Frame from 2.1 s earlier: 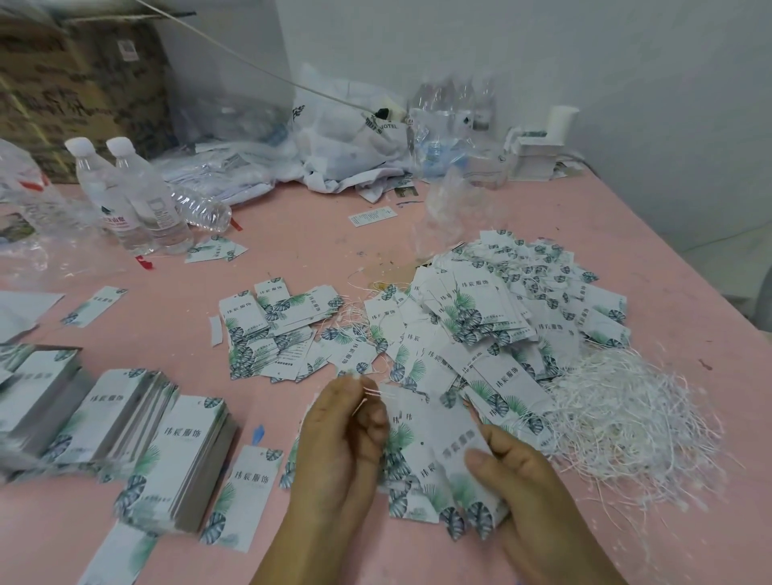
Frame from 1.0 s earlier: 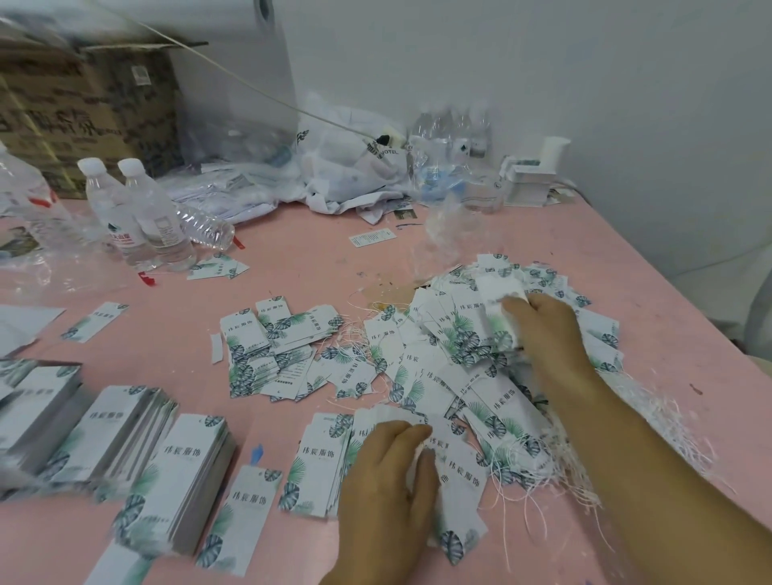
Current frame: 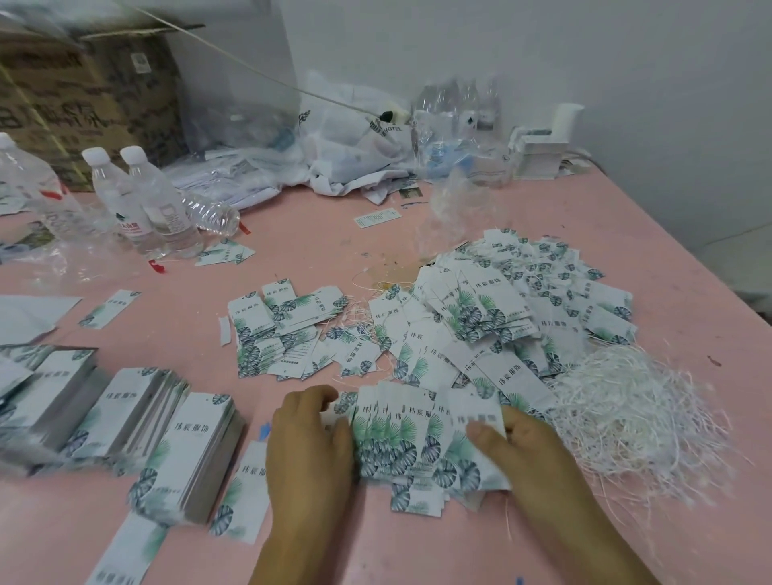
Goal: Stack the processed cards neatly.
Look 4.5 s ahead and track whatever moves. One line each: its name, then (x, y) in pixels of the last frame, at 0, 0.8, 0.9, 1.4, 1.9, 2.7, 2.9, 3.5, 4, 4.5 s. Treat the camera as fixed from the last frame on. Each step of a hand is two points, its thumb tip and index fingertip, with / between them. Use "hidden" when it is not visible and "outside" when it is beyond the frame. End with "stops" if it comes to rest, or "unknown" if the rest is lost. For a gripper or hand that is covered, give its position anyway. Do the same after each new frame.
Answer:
fanned batch of leaf-print tags: (416, 437) (400, 435) (399, 436) (421, 440) (405, 423) (407, 442) (405, 446) (401, 451) (420, 451) (410, 448)
thick stack of leaf-print tags: (187, 456) (187, 456) (187, 456) (187, 456) (187, 456) (187, 456) (191, 452) (253, 441) (333, 424) (325, 410)
left hand: (338, 420)/(334, 390) (320, 404)/(316, 407) (315, 401)/(314, 409) (411, 433)/(384, 432) (459, 458)/(434, 405) (355, 417)/(326, 379) (249, 404)/(208, 363) (268, 420)/(251, 419) (351, 405)/(324, 407) (317, 401)/(317, 413)
right hand: (464, 428)/(454, 428) (484, 419)/(464, 419) (485, 418)/(466, 416) (474, 424)/(470, 435) (481, 425)/(471, 432) (474, 434)/(471, 447) (471, 427)/(479, 454) (470, 429)/(481, 460) (474, 432)/(468, 446) (463, 430)/(462, 440)

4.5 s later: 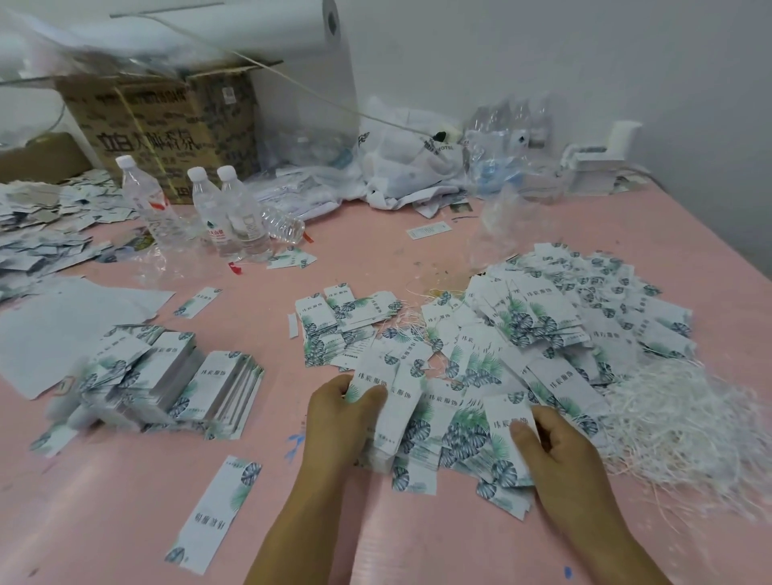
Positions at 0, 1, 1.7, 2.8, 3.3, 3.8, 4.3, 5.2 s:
fanned batch of leaf-print tags: (464, 432) (539, 409) (524, 414) stops
small bunch of leaf-print tags: hidden (500, 431) (482, 446) (486, 452) (487, 451) (490, 462) (492, 484) (462, 460)
white string: hidden hidden hidden hidden (610, 422) (611, 395) (512, 420) (520, 421)
left hand: (378, 388)/(377, 398) (503, 420)/(508, 395) (500, 427)/(504, 395) (498, 428)/(497, 394) (505, 434)/(500, 393) (507, 434)/(500, 406) (514, 416)/(520, 433) (462, 390)/(472, 402)
right hand: (513, 424)/(511, 435) (561, 414)/(559, 390) (574, 404)/(565, 403) (609, 422)/(603, 407) (605, 409)/(605, 416) (599, 358)/(591, 365) (506, 429)/(509, 428) (587, 435)/(570, 432)

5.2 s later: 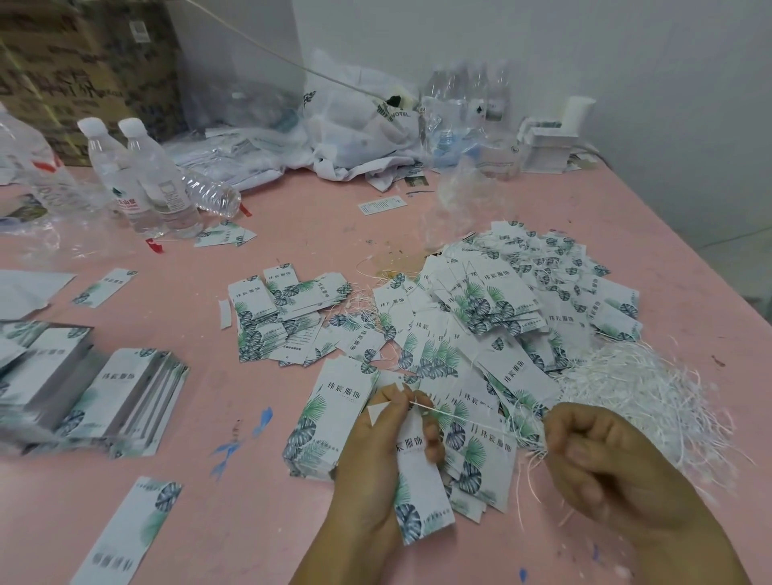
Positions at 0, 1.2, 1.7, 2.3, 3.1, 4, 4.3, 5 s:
small bunch of leaf-print tags: (414, 470) (438, 459) (442, 458) (434, 457) (433, 440) (409, 433) (426, 454) (446, 445)
single leaf-print tag: hidden hidden (458, 458) (460, 463) (473, 501) (517, 543) stops
white string: (476, 425) (490, 406) (456, 416) (459, 413) (469, 438) (446, 417) (440, 410) (452, 417)
left hand: (414, 391)/(425, 403) (434, 416)/(449, 389) (448, 421)/(435, 383) (436, 410)/(441, 398) (470, 441)/(466, 412) (449, 417)/(431, 397) (437, 416)/(428, 395) (450, 422)/(454, 417)
right hand: (547, 438)/(530, 437) (496, 416)/(491, 394) (454, 422)/(457, 422) (460, 423)/(460, 424) (468, 447)/(469, 449) (445, 428)/(445, 417) (448, 425)/(454, 422) (449, 430)/(452, 426)

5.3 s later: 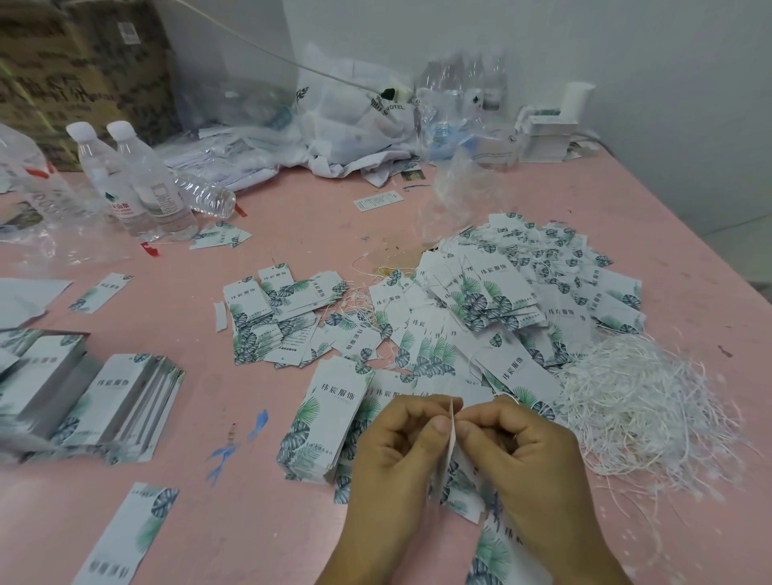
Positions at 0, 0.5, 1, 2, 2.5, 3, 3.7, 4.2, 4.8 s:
small bunch of leaf-print tags: (445, 456) (449, 443) (466, 475) (461, 501) (457, 510) (455, 512) (454, 511) (441, 474) (475, 428)
white string: (454, 417) (412, 406) (467, 397) (468, 422) (467, 429) (466, 428) (466, 435) (405, 412) (396, 383)
left hand: (452, 425)/(453, 424) (391, 392)/(401, 404) (417, 395)/(419, 413) (456, 434)/(465, 424) (457, 430)/(466, 436) (459, 427)/(464, 434) (463, 433)/(462, 442) (395, 395)/(399, 395) (381, 377)/(387, 375)
right hand: (451, 431)/(450, 426) (522, 406)/(505, 401) (511, 407)/(500, 398) (478, 431)/(464, 406) (473, 428)/(464, 424) (466, 422)/(462, 429) (463, 432)/(462, 438) (449, 476)/(434, 406) (479, 437)/(458, 410)

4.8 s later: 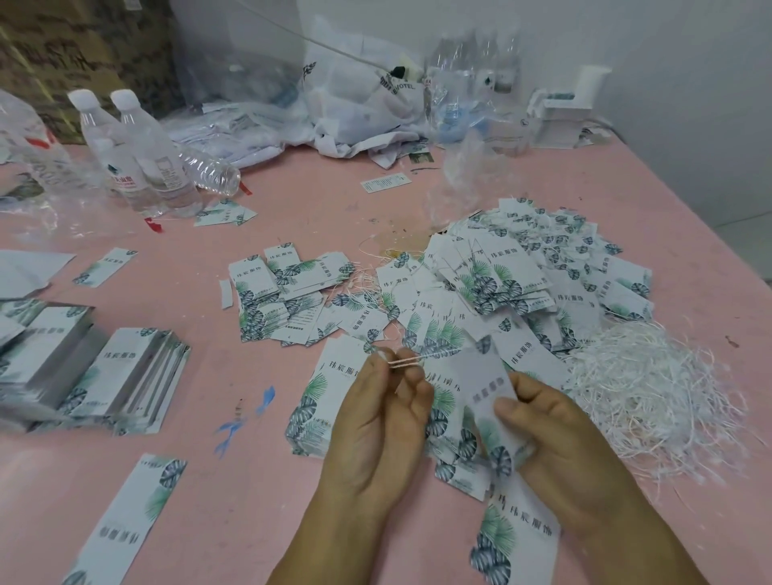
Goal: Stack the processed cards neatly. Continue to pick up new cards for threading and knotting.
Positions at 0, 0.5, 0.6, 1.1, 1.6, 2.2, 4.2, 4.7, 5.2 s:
small bunch of leaf-print tags: (485, 408) (494, 394) (508, 351) (497, 269) stops
left hand: (392, 354)/(399, 352) (466, 406)/(467, 387) (460, 401)/(461, 383) (454, 404)/(443, 381) (464, 424)/(445, 375) (458, 417)/(444, 386) unknown
right hand: (491, 415)/(468, 389) (491, 386)/(478, 362) (504, 352)/(498, 335) (520, 303)/(511, 287) (520, 406)/(506, 379) (489, 420)/(478, 404) unknown

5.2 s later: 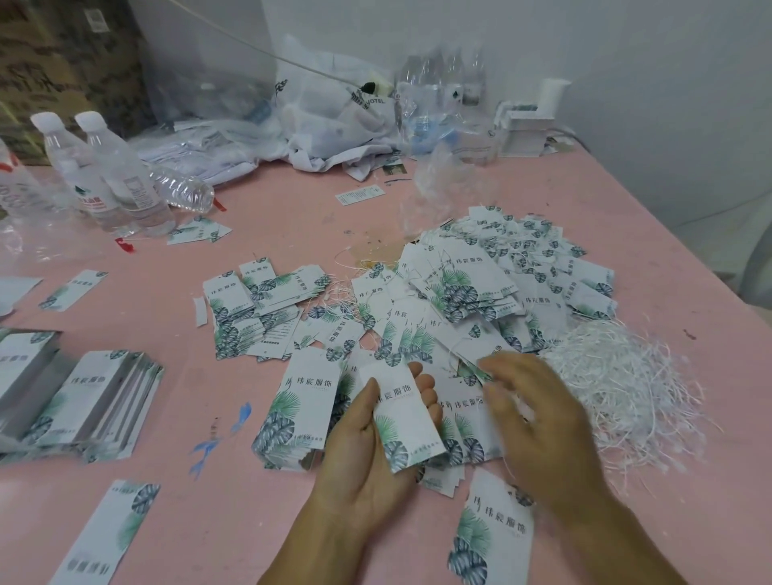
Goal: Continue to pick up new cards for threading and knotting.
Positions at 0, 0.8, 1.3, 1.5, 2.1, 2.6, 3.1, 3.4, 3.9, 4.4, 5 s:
small bunch of leaf-print tags: hidden (397, 423) (415, 458) (422, 462) (414, 460) (402, 449) (400, 448) (387, 441) (406, 450) (430, 468) (431, 475)
white string: hidden (503, 422) (481, 415) (451, 401) (452, 390) (523, 393) (430, 413) (460, 419) (475, 374) (448, 384) (462, 414)

